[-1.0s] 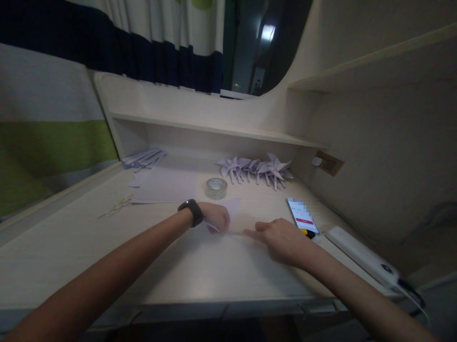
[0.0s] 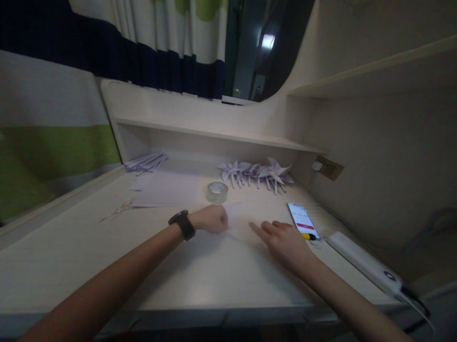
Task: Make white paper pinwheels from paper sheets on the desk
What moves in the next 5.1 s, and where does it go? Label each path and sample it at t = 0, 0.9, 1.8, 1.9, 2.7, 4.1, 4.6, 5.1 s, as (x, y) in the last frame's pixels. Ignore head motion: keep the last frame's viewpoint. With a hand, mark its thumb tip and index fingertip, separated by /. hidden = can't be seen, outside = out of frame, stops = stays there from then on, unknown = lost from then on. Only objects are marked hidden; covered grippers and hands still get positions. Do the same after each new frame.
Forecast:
white paper square: (231, 216) (234, 214) (233, 213) (234, 214) (228, 216) (232, 222) (232, 237) (227, 242)
yellow utility knife: (306, 237) (311, 262) (306, 240) (310, 253) (268, 216) (276, 219) stops
left hand: (222, 228)/(221, 233) (226, 218)/(222, 222) (224, 221)/(225, 225) (225, 220)/(225, 223) (217, 214)/(218, 217) (231, 229)/(232, 221) (227, 225)/(226, 229) (222, 230)/(220, 233)
right hand: (268, 236)/(251, 224) (263, 240)/(253, 230) (263, 237)/(255, 229) (263, 239)/(253, 230) (260, 211)/(260, 205) (236, 219)/(236, 211) (241, 225)/(240, 227) (259, 228)/(256, 228)

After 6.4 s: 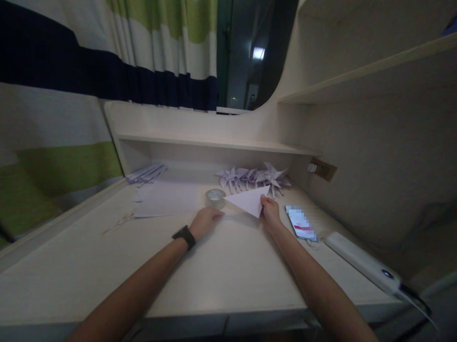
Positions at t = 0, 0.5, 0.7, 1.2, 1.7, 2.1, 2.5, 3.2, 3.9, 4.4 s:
white paper square: (251, 200) (238, 212) (229, 209) (226, 206) (227, 205) (227, 203) stops
left hand: (219, 217)/(224, 216) (237, 238)/(236, 207) (225, 222)/(227, 204) (230, 222)/(223, 203) (229, 221)/(223, 202) (230, 220)/(224, 202) (232, 222)/(225, 203) (228, 218)/(222, 203) (228, 218)/(227, 210) (226, 214)/(226, 211)
right hand: (260, 195)/(260, 202) (241, 202)/(243, 210) (236, 206)/(236, 211) (234, 211)/(236, 216) (234, 210)/(237, 216) (235, 208)/(236, 214) (236, 207)/(241, 216) (233, 212)/(233, 216) stops

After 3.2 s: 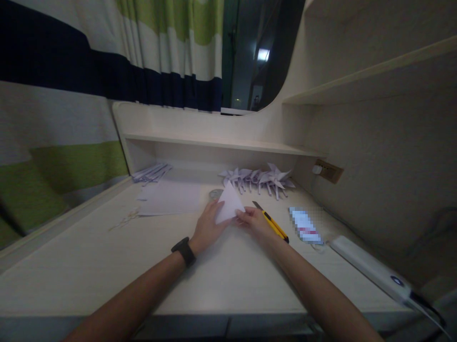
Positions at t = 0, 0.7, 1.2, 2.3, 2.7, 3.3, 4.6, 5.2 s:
white paper square: (230, 203) (232, 204) (233, 202) (227, 208) (228, 208) (229, 207) (223, 219) (233, 222)
left hand: (231, 218)/(225, 203) (231, 218)/(230, 210) (229, 215)/(229, 211) (211, 202)/(209, 203) (211, 203)/(211, 205) (204, 204)/(211, 202) (220, 208)/(218, 197) (225, 211)/(223, 205)
right hand: (237, 212)/(237, 216) (236, 214)/(239, 214) (235, 216)/(236, 214) (244, 212)/(243, 212) (247, 210)/(244, 207) (255, 218)/(246, 207) (245, 207)/(246, 209) (234, 212)/(237, 205)

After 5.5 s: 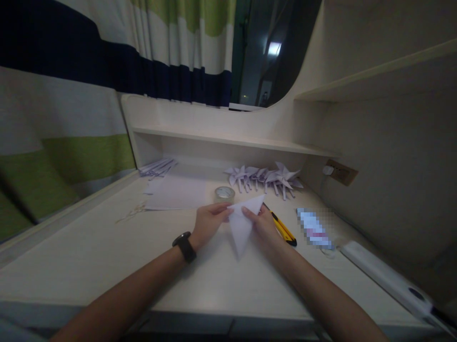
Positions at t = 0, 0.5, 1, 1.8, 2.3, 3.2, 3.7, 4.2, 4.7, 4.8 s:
white paper square: (242, 221) (242, 221) (242, 220) (245, 222) (243, 216) (233, 199) stops
left hand: (233, 209)/(232, 204) (232, 208)/(231, 205) (234, 209)/(233, 206) (234, 211)/(233, 208) (229, 208)/(229, 204) (241, 180)/(242, 178) (246, 179)/(245, 174) (241, 177)/(245, 169) (241, 177)/(249, 170) (241, 177)/(248, 172)
right hand: (243, 209)/(247, 203) (244, 209)/(246, 204) (244, 209)/(247, 203) (255, 200)/(255, 202) (269, 192)/(267, 193) (239, 173)/(241, 175) (247, 168)/(248, 167) (249, 166)/(250, 165) stops

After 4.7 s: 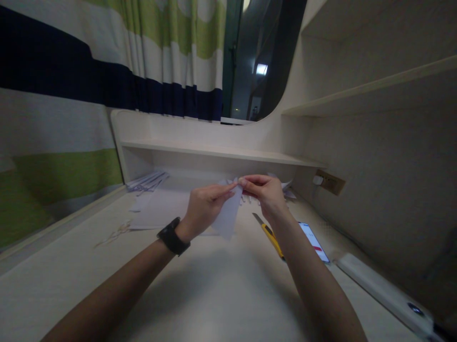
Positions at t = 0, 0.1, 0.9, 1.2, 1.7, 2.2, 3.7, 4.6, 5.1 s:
white paper square: (228, 214) (227, 213) (224, 212) (225, 213) (223, 214) (225, 218) (215, 230) (209, 227) (207, 225)
left hand: (232, 193)/(240, 185) (232, 193)/(239, 187) (230, 193)/(238, 188) (230, 192)/(238, 187) (230, 190)/(235, 185) (234, 193)/(235, 186) (220, 204)/(218, 198) (214, 202)/(211, 197) (211, 200)/(208, 195)
right hand: (241, 181)/(241, 179) (241, 180)/(241, 180) (240, 182)/(240, 182) (241, 181)/(242, 180) (235, 185)/(237, 186) (238, 183)/(240, 186) (223, 217)/(223, 223) (215, 228)/(220, 233) (213, 233)/(217, 238)

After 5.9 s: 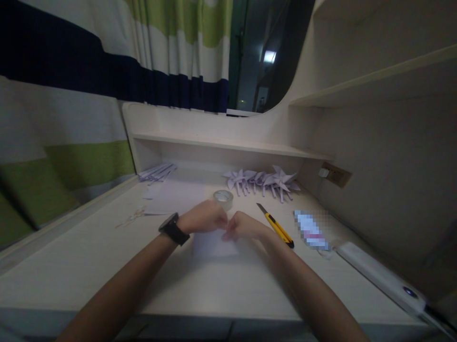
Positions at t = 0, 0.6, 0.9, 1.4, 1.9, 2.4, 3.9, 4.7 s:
white paper square: (212, 242) (210, 243) (207, 240) (205, 237) (229, 217) (223, 219) (221, 240) (223, 240)
left hand: (228, 226)/(225, 232) (219, 227)/(218, 230) (215, 224)/(214, 227) (214, 220)/(211, 223) (227, 214)/(236, 212) (239, 204)/(227, 214) (236, 219)/(233, 220) (239, 220)/(235, 223)
right hand: (225, 240)/(229, 241) (224, 243)/(227, 242) (224, 244)/(228, 243) (225, 242)/(229, 242) (232, 215)/(231, 217) (234, 200)/(235, 198) (233, 202)/(236, 202) (239, 195)/(238, 195)

